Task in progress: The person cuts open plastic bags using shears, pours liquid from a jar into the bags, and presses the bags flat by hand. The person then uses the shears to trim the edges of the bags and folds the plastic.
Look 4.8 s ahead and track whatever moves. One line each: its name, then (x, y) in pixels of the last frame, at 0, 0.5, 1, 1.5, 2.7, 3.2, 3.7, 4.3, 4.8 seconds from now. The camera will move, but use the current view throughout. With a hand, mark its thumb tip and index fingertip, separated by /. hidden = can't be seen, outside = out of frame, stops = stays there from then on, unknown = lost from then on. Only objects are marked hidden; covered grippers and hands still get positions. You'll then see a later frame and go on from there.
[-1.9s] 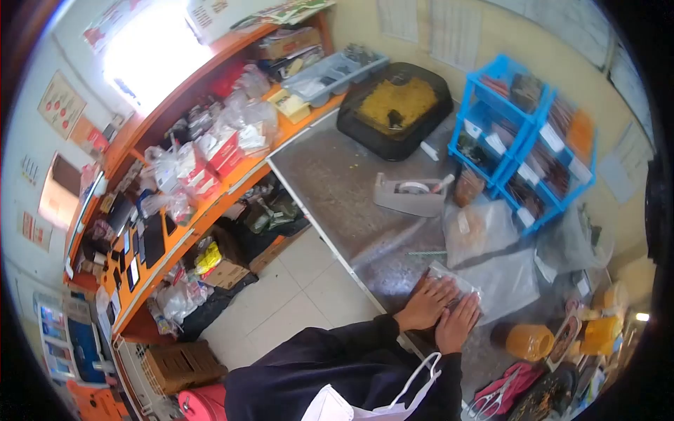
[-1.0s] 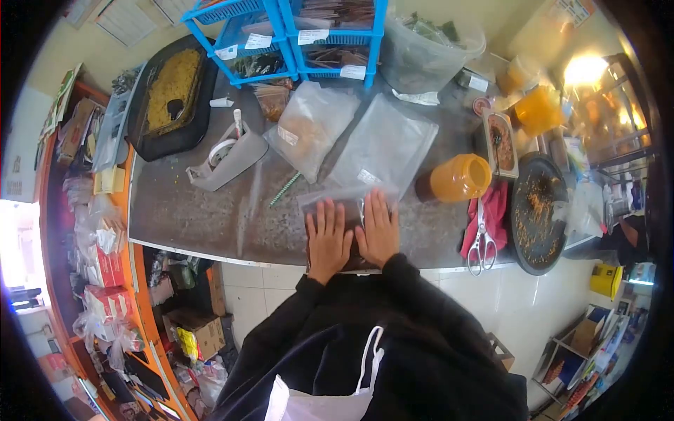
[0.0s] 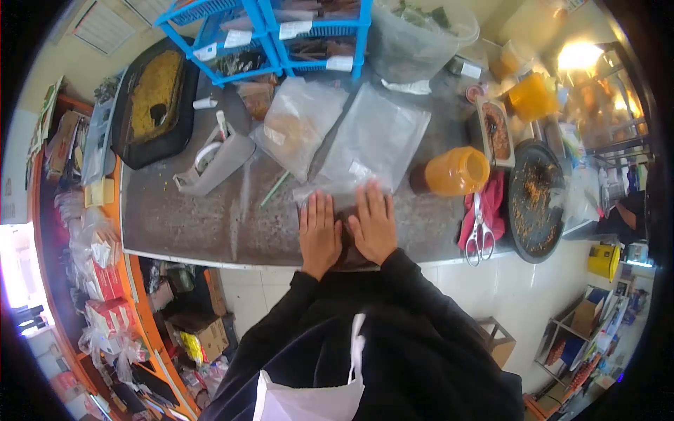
left hand: (339, 223)/(327, 196) (335, 222)/(317, 197) (347, 223)/(337, 196) (349, 225)/(343, 198) (367, 219)/(358, 194) (348, 240)/(334, 215) (351, 223)/(347, 197) (347, 232)/(343, 207) (351, 237)/(352, 213)
right hand: (353, 218)/(363, 187) (358, 219)/(374, 190) (354, 217)/(364, 186) (356, 220)/(357, 190) (368, 214)/(378, 185) (358, 234)/(369, 205) (354, 217)/(357, 189) (359, 231)/(368, 199) (359, 230)/(369, 198)

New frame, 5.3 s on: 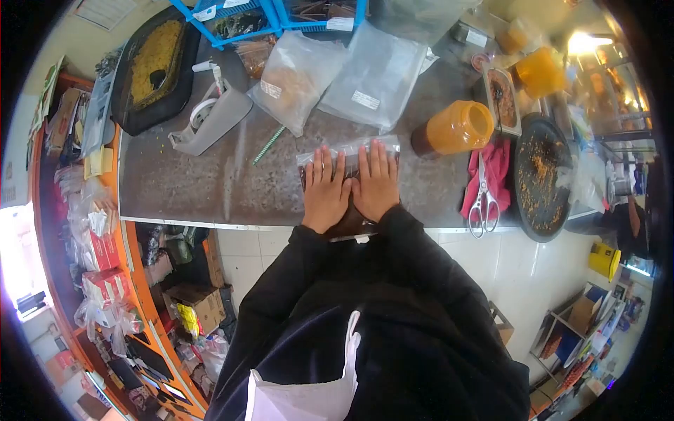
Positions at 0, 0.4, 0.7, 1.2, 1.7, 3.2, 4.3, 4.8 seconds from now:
clear plastic bag of orange-brown sauce: (351, 189) (348, 181) (346, 179) (347, 183) (366, 209) (381, 216) (374, 196) (380, 198)
metal shears: (483, 198) (483, 198) (483, 198) (483, 198) (483, 198) (434, 199) (480, 227) (492, 203)
left hand: (348, 183)/(341, 155) (344, 169)/(338, 140) (319, 236)/(321, 214) (318, 206)/(320, 194) (364, 178)/(364, 175) (392, 189)/(394, 181) (373, 160)/(375, 158) (382, 165)/(379, 169)
right hand: (356, 181)/(365, 150) (353, 164)/(363, 134) (357, 214)/(356, 179) (340, 220)/(331, 198) (390, 189)/(386, 185) (454, 228)/(455, 192) (484, 252)/(489, 232) (417, 191)/(428, 176)

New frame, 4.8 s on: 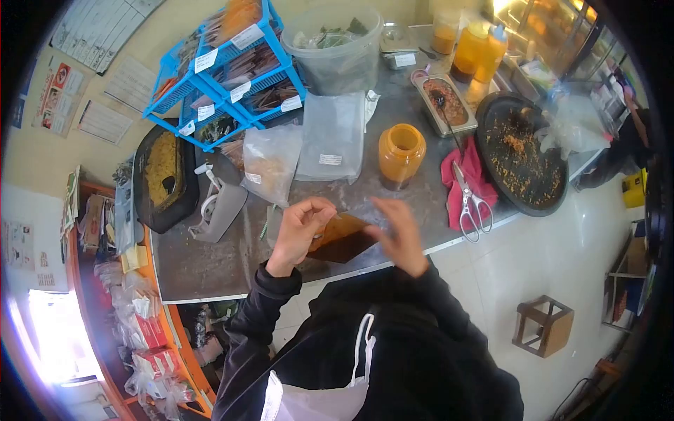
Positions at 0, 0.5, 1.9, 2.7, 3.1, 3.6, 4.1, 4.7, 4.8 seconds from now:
clear plastic bag of orange-brown sauce: (339, 237) (325, 237) (316, 239) (317, 241) (322, 238) (376, 222) (482, 185) (479, 177) (479, 175)
left hand: (331, 212)/(332, 215) (307, 206)/(308, 206) (249, 149)/(246, 148) (303, 243)/(296, 246) (319, 205)/(328, 218) (303, 223)/(300, 203) (456, 194)/(447, 165) (457, 193)/(439, 168) (458, 193)/(440, 168)
right hand: (372, 222)/(375, 206) (345, 219)/(344, 218) (343, 209)/(339, 210) (331, 206)/(326, 205) (315, 263)/(334, 217) (419, 213)/(410, 191) (518, 142)/(510, 153) (485, 114)/(490, 121) (482, 111)/(490, 119)

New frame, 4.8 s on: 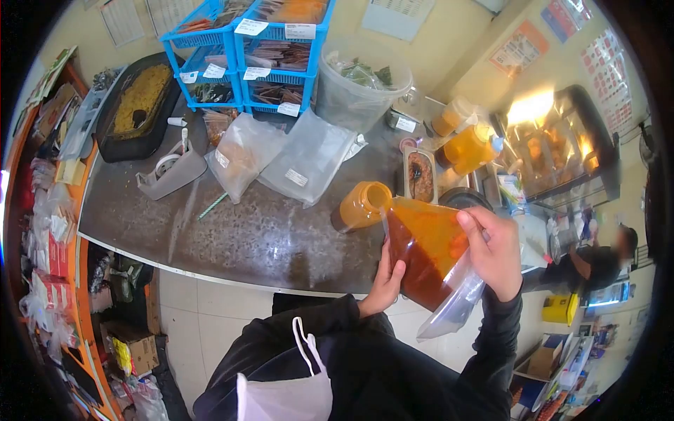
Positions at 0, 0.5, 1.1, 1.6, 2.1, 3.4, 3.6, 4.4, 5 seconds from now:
clear plastic bag of orange-brown sauce: (430, 256) (431, 250) (438, 249) (442, 245) (445, 232) (444, 221) (443, 219) (444, 209) (439, 221)
left hand: (403, 261)/(395, 233) (405, 258)/(400, 236) (410, 262)/(406, 240) (413, 261)/(412, 241) (416, 254)/(415, 233) (417, 247)/(420, 229) (416, 245)/(422, 228) (414, 239)/(428, 223) (410, 247)/(406, 227)
right hand: (463, 214)/(463, 221) (456, 201)/(458, 206) (455, 193)/(460, 194) (452, 181)/(459, 187) (444, 166)/(455, 168) (419, 142)/(442, 151) (417, 133)/(442, 159) (426, 134)/(422, 144) (466, 172)/(454, 165)

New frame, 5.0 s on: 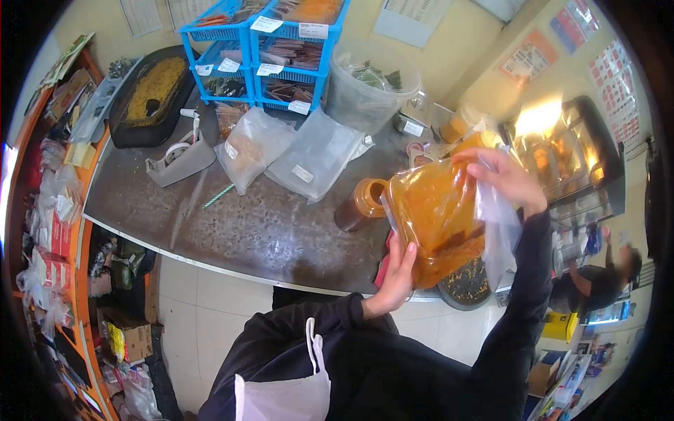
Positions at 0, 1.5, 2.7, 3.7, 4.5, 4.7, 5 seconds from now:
clear plastic bag of orange-brown sauce: (440, 219) (451, 210) (455, 210) (455, 208) (451, 191) (452, 187) (448, 184)
left hand: (411, 245)/(408, 226) (426, 229)/(425, 207) (434, 269)/(439, 224) (443, 280)/(446, 238) (459, 277)/(467, 240) (463, 276)/(470, 249) (465, 269)/(471, 250)
right hand: (468, 170)/(456, 163) (484, 243)/(484, 232) (476, 252)/(489, 221) (507, 220)/(510, 220) (489, 167)/(501, 163) (484, 155)/(497, 150) (477, 145)/(494, 138)

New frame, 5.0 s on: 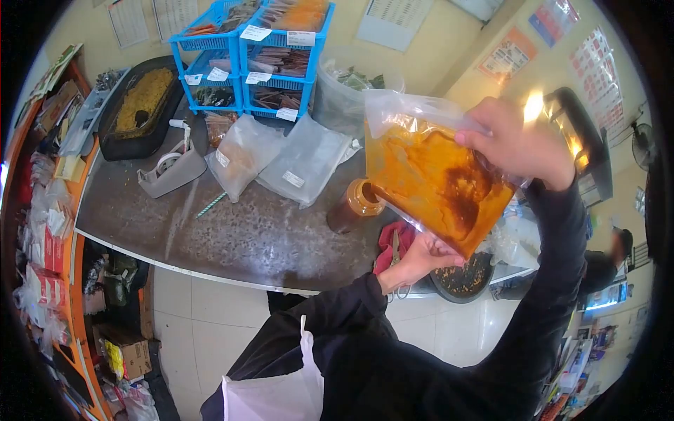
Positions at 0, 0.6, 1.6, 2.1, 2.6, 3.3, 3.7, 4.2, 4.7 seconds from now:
clear plastic bag of orange-brown sauce: (437, 177) (437, 176) (433, 171) (431, 169) (433, 169) (428, 169) (427, 167) (424, 167) (421, 165)
left hand: (459, 258)/(463, 240) (464, 260)/(469, 237) (408, 211)/(422, 205) (406, 207)/(419, 200) (389, 199)/(406, 190) (393, 199)/(408, 189) (393, 200)/(409, 190) (392, 200)/(407, 192) (400, 205)/(412, 195)
right hand: (462, 137)/(478, 130) (456, 128)/(470, 123) (449, 119)/(468, 119) (445, 113)/(461, 116) (446, 114)/(463, 117) (441, 116)/(456, 111) (440, 116)/(454, 106) (438, 118)/(451, 109) (432, 114)/(443, 99)

